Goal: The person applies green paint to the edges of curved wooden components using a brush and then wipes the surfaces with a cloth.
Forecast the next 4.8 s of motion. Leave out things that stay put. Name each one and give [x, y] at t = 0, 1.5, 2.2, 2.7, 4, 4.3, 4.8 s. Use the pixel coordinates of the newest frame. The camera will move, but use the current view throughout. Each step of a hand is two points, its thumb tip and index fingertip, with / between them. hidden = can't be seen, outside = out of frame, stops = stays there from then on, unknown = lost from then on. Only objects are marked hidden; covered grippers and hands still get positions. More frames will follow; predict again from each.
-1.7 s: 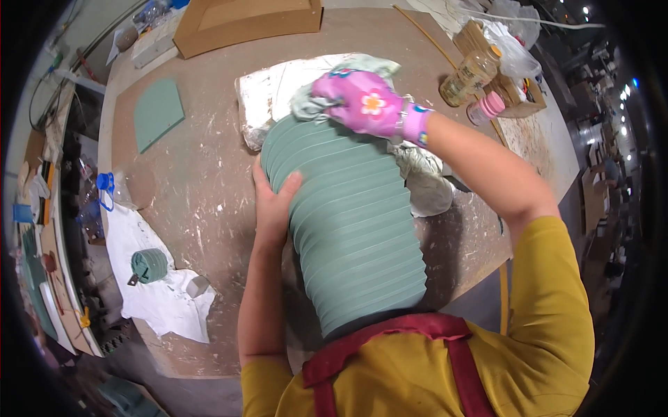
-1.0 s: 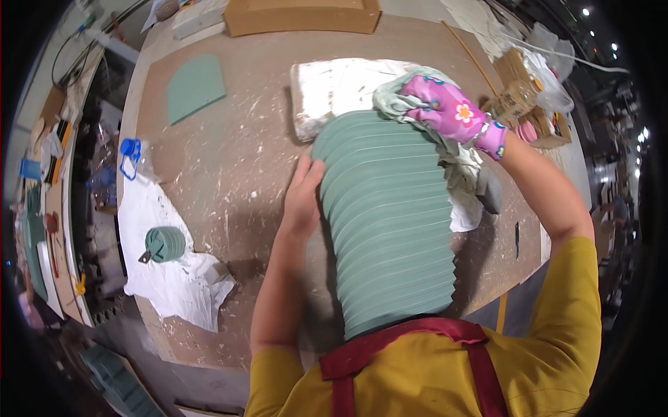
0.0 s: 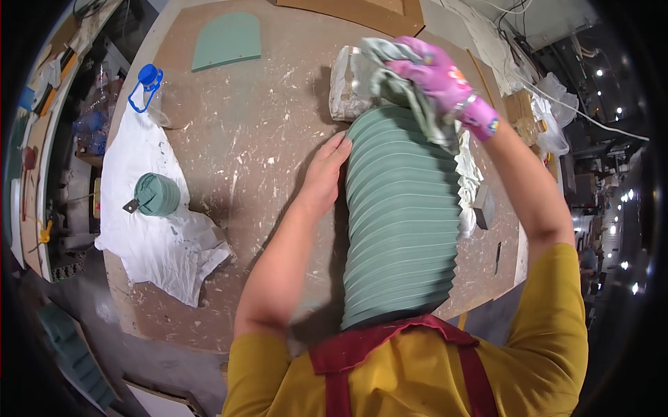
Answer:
pale green wiping rag: [407, 83] [431, 90] [433, 100] [485, 132] [449, 105] [496, 166] [466, 154]
left hand: [348, 138]/[358, 131] [355, 141]/[361, 124] [362, 153]/[355, 129] [341, 125]/[348, 120] [341, 114]/[349, 118] [340, 149]/[326, 127] [394, 315]/[412, 268]
right hand: [389, 75]/[386, 65] [418, 85]/[409, 76] [433, 116]/[430, 112] [481, 110]/[477, 112] [440, 128]/[442, 121] [510, 145]/[508, 138] [460, 160]/[462, 149]

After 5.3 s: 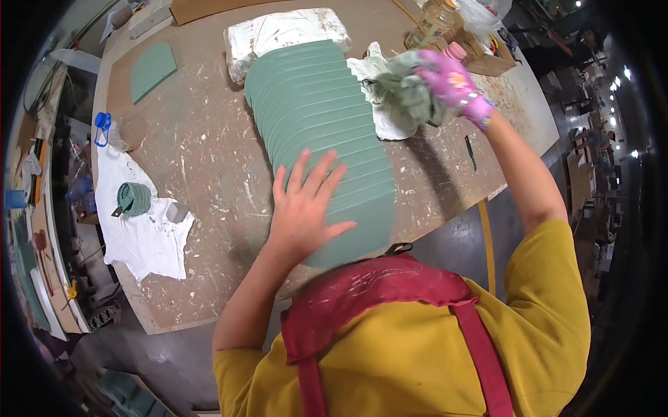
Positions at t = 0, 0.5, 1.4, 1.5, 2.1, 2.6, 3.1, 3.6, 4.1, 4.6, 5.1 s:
pale green wiping rag: [409, 89] [445, 126] stops
small gray paint sponge: [176, 213] [176, 213] [176, 213] [176, 213] [173, 207] [170, 203] [140, 169] [124, 190] [142, 169] [145, 173] [145, 180]
paint-coated flat metal stirrer: [119, 211] [119, 211] [119, 211] [119, 211] [125, 208] [130, 190] [121, 203] [114, 203] [119, 206] [126, 204] [126, 204]
left hand: [344, 226]/[341, 168] [330, 225]/[279, 173] [303, 225]/[253, 202] [250, 240]/[227, 218] [124, 210]/[121, 219] [129, 192]/[127, 194] [112, 207]/[118, 217] [107, 206]/[115, 216] [119, 220]/[123, 222] [130, 217]/[135, 218] [132, 214]/[137, 214]
right hand: [417, 68]/[416, 58] [445, 127]/[458, 99] [388, 200]/[407, 145] [362, 211]/[365, 152] [178, 223]/[171, 211] [167, 213]/[168, 188] [136, 174]/[144, 152] [122, 192]/[126, 179] [140, 160]/[143, 167] [145, 163]/[143, 173] [146, 169]/[142, 179]

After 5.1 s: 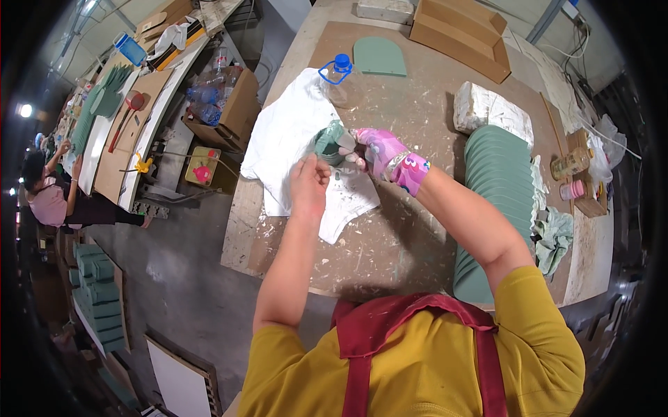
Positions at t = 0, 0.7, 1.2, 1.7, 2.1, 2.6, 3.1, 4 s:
small gray paint sponge: [344, 139] [330, 137] [350, 124] [342, 139] [348, 151] [438, 158] [531, 250] [489, 248]
left hand: [312, 155]/[319, 159] [309, 153]/[314, 158] [297, 156]/[302, 161] [309, 151]/[313, 154] [299, 159]/[305, 166] [336, 157]/[322, 129] [458, 279]/[441, 232] [463, 277]/[446, 232]
right hand: [355, 132]/[344, 137] [333, 136]/[335, 118] [358, 118]/[354, 122] [349, 131]/[337, 138] [352, 133]/[342, 147] [450, 150]/[442, 156] [536, 253]/[538, 235] [489, 261]/[494, 245]

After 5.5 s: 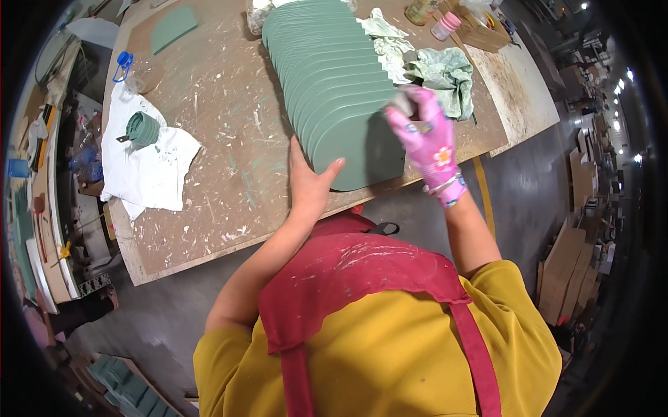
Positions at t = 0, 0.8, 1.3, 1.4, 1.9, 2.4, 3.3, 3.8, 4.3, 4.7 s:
small gray paint sponge: [400, 105] [294, 127] [321, 100] [333, 95] [419, 90] hidden hidden [380, 72] [277, 120] [356, 63]
left hand: [337, 162]/[292, 137] [346, 162]/[302, 132] [345, 161]/[297, 134] [345, 161]/[298, 133] [343, 162]/[296, 136] [344, 164]/[305, 133] stops
right hand: [389, 112]/[404, 93] [309, 138]/[306, 122] [334, 122]/[318, 94] [339, 117]/[324, 89] [412, 89]/[426, 81] [306, 133]/[295, 119] [298, 135]/[287, 128] [384, 77]/[384, 59] [289, 123]/[280, 112] [362, 75]/[361, 54]

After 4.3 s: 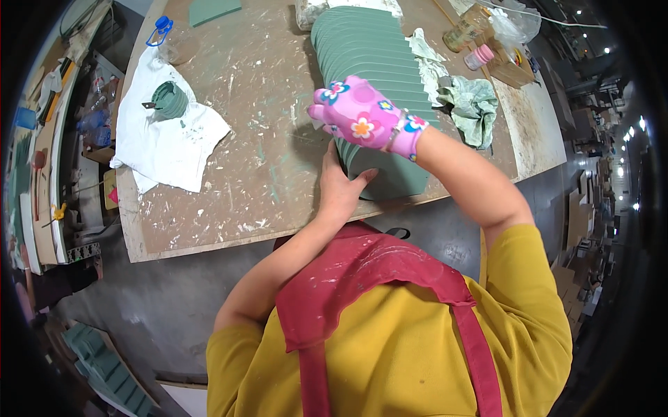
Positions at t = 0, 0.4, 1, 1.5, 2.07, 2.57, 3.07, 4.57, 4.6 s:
small gray paint sponge: [316, 120] [399, 79] [306, 106] [416, 75] [459, 96] [454, 92] [331, 186] [363, 58] [350, 68]
left hand: [373, 171]/[336, 136] [373, 174]/[332, 140] [371, 174]/[335, 139] [365, 174]/[334, 139] [372, 176]/[331, 140] [393, 199]/[388, 170] [424, 184]/[434, 162] [413, 190]/[425, 176] [412, 191]/[423, 176]
right hand: [328, 125]/[321, 113] [402, 92]/[405, 71] [325, 115]/[314, 110] [409, 77]/[420, 72] [470, 94]/[462, 84] [459, 86]/[454, 75] [352, 186]/[339, 178] [359, 59]/[363, 49] [347, 70]/[352, 58]

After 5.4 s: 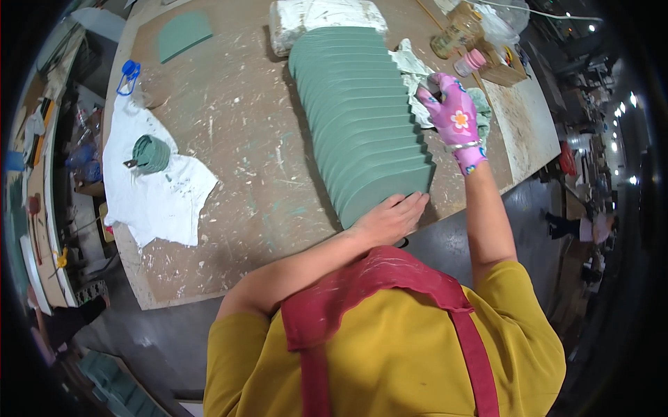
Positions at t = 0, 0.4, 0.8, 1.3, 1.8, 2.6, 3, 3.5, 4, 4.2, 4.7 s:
small gray paint sponge: [428, 89] [418, 85] [406, 81] [410, 74] [313, 80] [357, 76] [368, 70] [386, 62] [402, 55] [392, 53] [285, 70]
left hand: [405, 221]/[421, 203] [400, 228]/[414, 209] [401, 226]/[416, 206] [405, 226]/[418, 206] [404, 224]/[415, 206] [400, 228]/[411, 209] [399, 228]/[409, 208] [399, 229]/[410, 212] [407, 227]/[416, 207] stops
right hand: [418, 91]/[430, 80] [305, 142]/[293, 134] [398, 85]/[411, 74] [399, 79]/[409, 69] [324, 95]/[317, 84] [352, 83]/[361, 67] [364, 75]/[377, 71] [295, 108]/[289, 96] [394, 58]/[406, 55] [385, 57]/[395, 50] [299, 79]/[293, 75]

